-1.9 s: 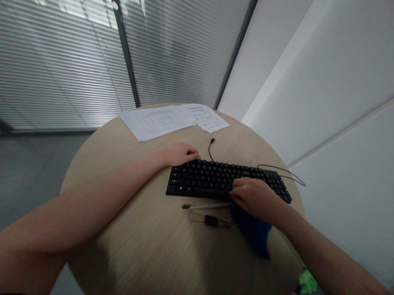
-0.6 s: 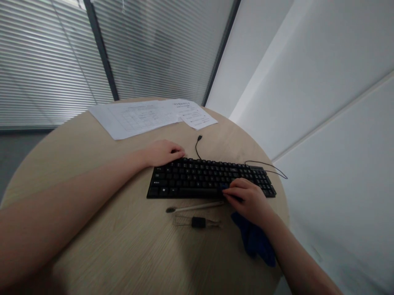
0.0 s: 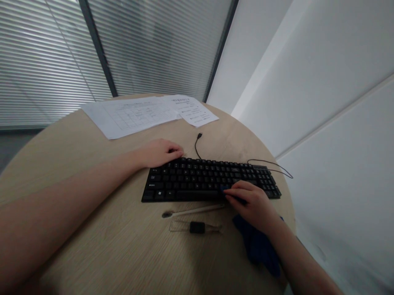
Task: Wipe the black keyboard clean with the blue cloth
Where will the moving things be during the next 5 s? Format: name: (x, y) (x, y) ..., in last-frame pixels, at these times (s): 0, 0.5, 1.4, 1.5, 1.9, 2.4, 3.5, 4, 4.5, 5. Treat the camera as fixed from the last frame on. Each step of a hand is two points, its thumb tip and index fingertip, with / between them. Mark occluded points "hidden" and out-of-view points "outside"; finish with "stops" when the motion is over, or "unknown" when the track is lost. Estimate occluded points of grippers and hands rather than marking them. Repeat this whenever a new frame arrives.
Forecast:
blue cloth: (258, 243) (257, 244) (258, 240) (258, 243) (258, 242) (261, 235) stops
right hand: (229, 196)/(223, 195) (227, 197)/(223, 197) (233, 196)/(228, 197) (232, 196)/(228, 198) (232, 196)/(228, 197) (251, 185)/(247, 186) (238, 195)/(234, 196) (245, 190)/(242, 190) (244, 194)/(240, 196) (245, 194)/(241, 196)

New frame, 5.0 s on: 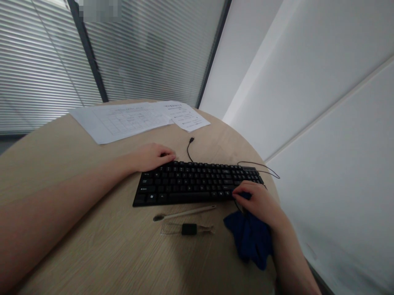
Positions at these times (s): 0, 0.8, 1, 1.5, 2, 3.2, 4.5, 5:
left hand: (176, 157)/(170, 164) (175, 157)/(170, 164) (175, 157)/(170, 164) (175, 157)/(170, 164) (175, 157)/(170, 163) (183, 164)/(178, 165) stops
right hand: (236, 195)/(232, 197) (236, 194)/(234, 196) (235, 195)/(231, 197) (239, 192)/(236, 193) (254, 184)/(251, 184) (245, 197)/(242, 193) (251, 195)/(246, 192) (249, 195)/(243, 194)

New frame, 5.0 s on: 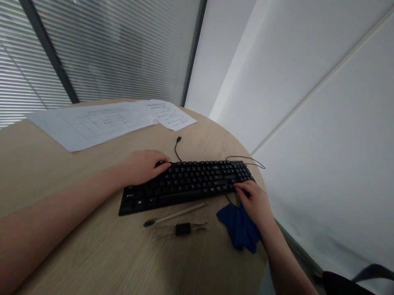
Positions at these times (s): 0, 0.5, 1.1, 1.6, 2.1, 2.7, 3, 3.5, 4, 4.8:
right hand: (239, 188)/(234, 188) (242, 187)/(238, 186) (244, 189)/(239, 187) (246, 186)/(243, 185) stops

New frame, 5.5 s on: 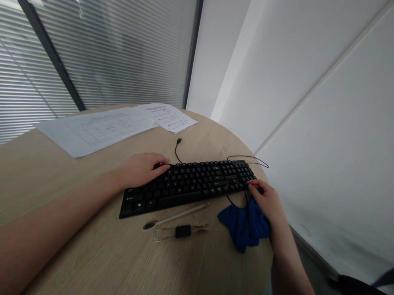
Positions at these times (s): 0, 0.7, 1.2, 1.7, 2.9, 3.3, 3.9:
blue cloth: (247, 223) (245, 223) (244, 219) (249, 218) hidden hidden (235, 224)
left hand: (169, 167)/(167, 168) (170, 166)/(168, 168) (169, 166)/(167, 167) (162, 163)/(156, 168) (155, 157)/(140, 170) (154, 153)/(137, 164) (151, 155)/(140, 168)
right hand: (250, 186)/(247, 184) (251, 187)/(247, 185) (252, 185)/(248, 184) (249, 174)/(246, 170) unknown

